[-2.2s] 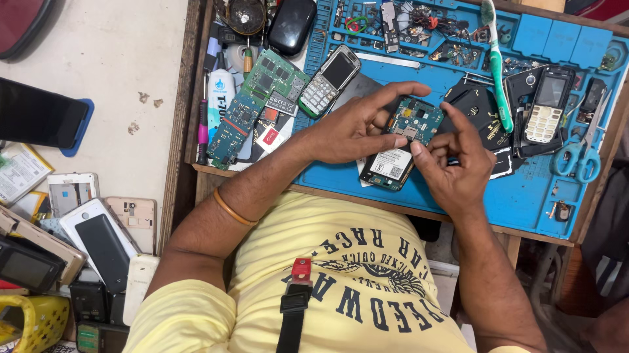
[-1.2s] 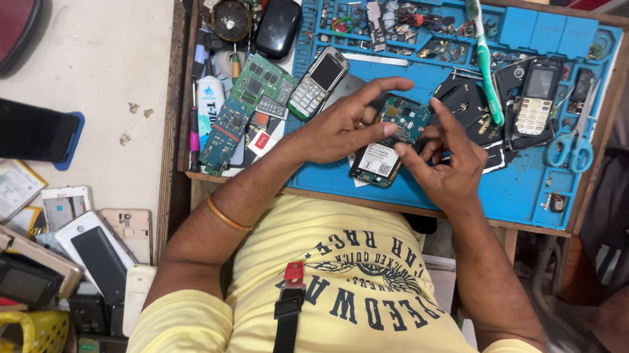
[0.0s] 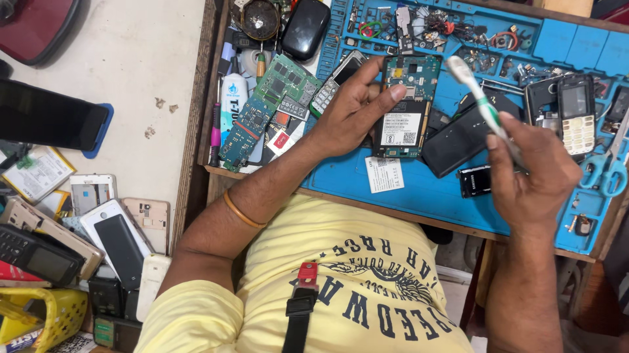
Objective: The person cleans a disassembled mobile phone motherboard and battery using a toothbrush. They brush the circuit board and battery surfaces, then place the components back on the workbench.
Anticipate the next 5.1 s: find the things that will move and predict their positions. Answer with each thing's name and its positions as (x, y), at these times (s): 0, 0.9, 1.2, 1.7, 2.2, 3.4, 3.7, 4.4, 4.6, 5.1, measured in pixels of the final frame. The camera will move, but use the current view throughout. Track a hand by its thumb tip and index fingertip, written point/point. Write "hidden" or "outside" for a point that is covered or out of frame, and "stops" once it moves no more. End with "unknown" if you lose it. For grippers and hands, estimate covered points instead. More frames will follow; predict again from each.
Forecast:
opened smartphone with exposed circuit board: (406, 106) (408, 117) (406, 132) (415, 137) (412, 114) (408, 111) (412, 121) (398, 91) (395, 91) (408, 110)
green and white toothbrush: (489, 114) (487, 115) (509, 133) (489, 133) (462, 149) (499, 130) (480, 129) (484, 143) (487, 151) (458, 165)
left hand: (395, 92)/(406, 61) (404, 102)/(407, 83) (415, 120)/(379, 122) (415, 133)/(428, 91) (407, 107)/(413, 71) (403, 97)/(413, 72) (407, 110)/(420, 78) (389, 80)/(395, 42) (385, 78)/(391, 39) (403, 97)/(410, 66)
right hand: (495, 137)/(505, 119) (501, 147)/(498, 131) (517, 149)/(512, 134) (510, 153)/(507, 140) (485, 159)/(485, 152) (514, 146)/(517, 135) (489, 140)/(494, 136) (498, 157)/(502, 140) (498, 160)/(501, 146) (478, 176)/(472, 164)

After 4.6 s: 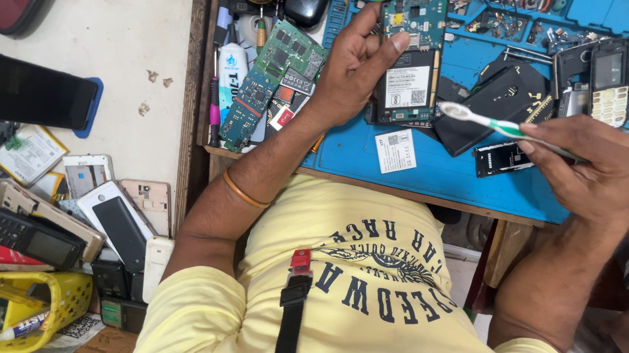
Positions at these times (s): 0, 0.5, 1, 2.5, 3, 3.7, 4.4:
opened smartphone with exposed circuit board: (411, 61) (425, 83) (425, 81) (447, 122) (444, 130) stops
green and white toothbrush: (510, 128) (477, 144) (491, 144) (483, 102) stops
left hand: (401, 44)/outside (420, 67)/(429, 30) (416, 66)/(431, 24) (440, 124)/(460, 50) (438, 129)/(464, 68) (440, 133)/(465, 75) (441, 134)/(469, 74)
right hand: (522, 138)/(527, 123) (497, 156)/(492, 142) (517, 158)/(512, 140) (467, 126)/(489, 91) (455, 134)/(492, 91) (454, 135)/(493, 93) (477, 125)/(492, 106)

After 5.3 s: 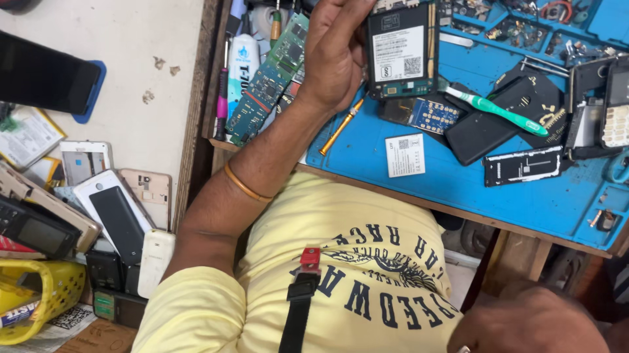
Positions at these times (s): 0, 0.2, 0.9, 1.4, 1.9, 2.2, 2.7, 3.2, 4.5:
opened smartphone with exposed circuit board: (403, 31) (396, 29) (409, 28) (417, 31) (424, 56) (440, 100) (441, 116) stops
green and white toothbrush: (482, 103) (482, 103) (482, 103) (476, 99) (491, 109) (479, 107) (497, 104) (498, 109) (486, 114)
left hand: (361, 1)/(378, 2) outside (372, 4)/outside (391, 9)/outside (404, 33)/(411, 24) (431, 83)/(433, 73) (439, 105)/(444, 90) stops
right hand: outside/(497, 347) (480, 346)/(480, 328) (422, 159)/(434, 147) (477, 107)/(488, 100) (499, 106)/(503, 94) (492, 107)/(501, 105) (509, 103)/(513, 99) (508, 109)/(513, 107) (495, 112)/(507, 111)

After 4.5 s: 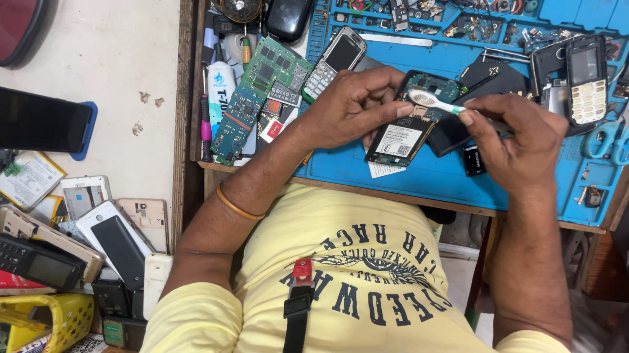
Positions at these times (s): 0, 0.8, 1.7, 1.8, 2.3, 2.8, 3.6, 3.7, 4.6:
opened smartphone with exposed circuit board: (412, 119) (417, 106) (418, 128) (418, 129) (421, 131) (414, 118) (388, 74) (396, 86) (410, 108)
green and white toothbrush: (464, 112) (530, 106) (501, 116) (498, 116) (501, 114) (491, 116) (455, 125) (463, 115) (473, 116)
left hand: (406, 110)/(414, 96) (401, 89)/(411, 79) (411, 111)/(411, 104) (414, 111)/(415, 101) (415, 114)/(429, 95) (407, 97)/(412, 94) (371, 57)/(382, 37) (384, 65)/(390, 55) (401, 88)/(407, 79)
right hand: (463, 110)/(475, 107) (491, 107)/(478, 93) (448, 119)/(451, 117) (447, 120)/(450, 118) (451, 119)/(452, 116) (447, 119)/(452, 92) (454, 131)/(457, 119) (460, 117)/(464, 107) (470, 115)/(477, 109)

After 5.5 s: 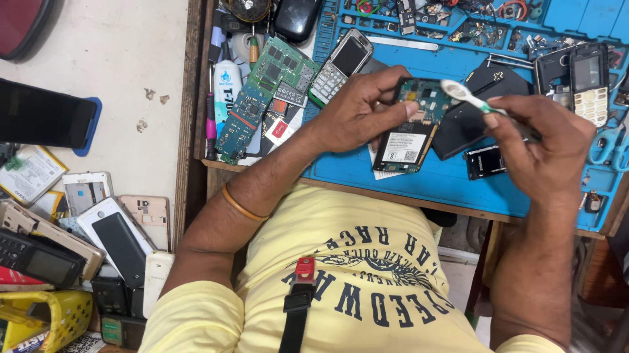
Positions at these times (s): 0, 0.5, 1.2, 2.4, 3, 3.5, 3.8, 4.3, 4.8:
opened smartphone with exposed circuit board: (413, 126) (413, 128) (399, 91) (428, 125) (428, 125) (428, 122) (425, 124) (416, 83) (412, 74)
green and white toothbrush: (491, 111) (480, 109) (517, 113) (507, 114) (506, 114) (505, 114) (500, 117) (493, 119) (483, 119)
left hand: (411, 110)/(415, 105) (414, 109)/(419, 101) (383, 64)/(396, 53) (412, 108)/(429, 97) (409, 108)/(428, 92) (408, 96)/(430, 85) (408, 100)/(415, 102) (387, 60)/(397, 62) (381, 54)/(394, 53)
right hand: (486, 112)/(492, 106) (478, 107)/(483, 99) (477, 117)/(469, 98) (460, 116)/(456, 114) (460, 116)/(457, 114) (460, 113)/(459, 113) (456, 115)/(454, 114) (454, 117)/(442, 112) (437, 129)/(443, 100)

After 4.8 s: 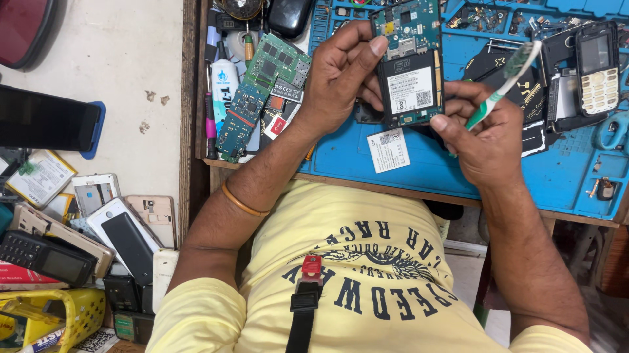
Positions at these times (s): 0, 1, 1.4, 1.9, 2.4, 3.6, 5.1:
opened smartphone with exposed circuit board: (409, 65) (430, 59) (451, 102) (440, 117) (428, 127) (368, 31) (377, 37)
green and white toothbrush: (486, 107) (495, 104) (521, 100) (513, 105) (493, 116) (599, 100) (517, 76)
left hand: (376, 46)/(389, 43) (410, 118)/(404, 27) (409, 151)/(435, 70) (423, 116)/(435, 100) (420, 105)/(429, 89) (319, 13)/outside (336, 17)/outside
right hand: (438, 120)/(444, 90) (442, 118)/(455, 88) (477, 99)/(478, 93) (464, 109)/(472, 110) (445, 120)/(453, 121) (577, 73)/(569, 72) (535, 93)/(543, 60)

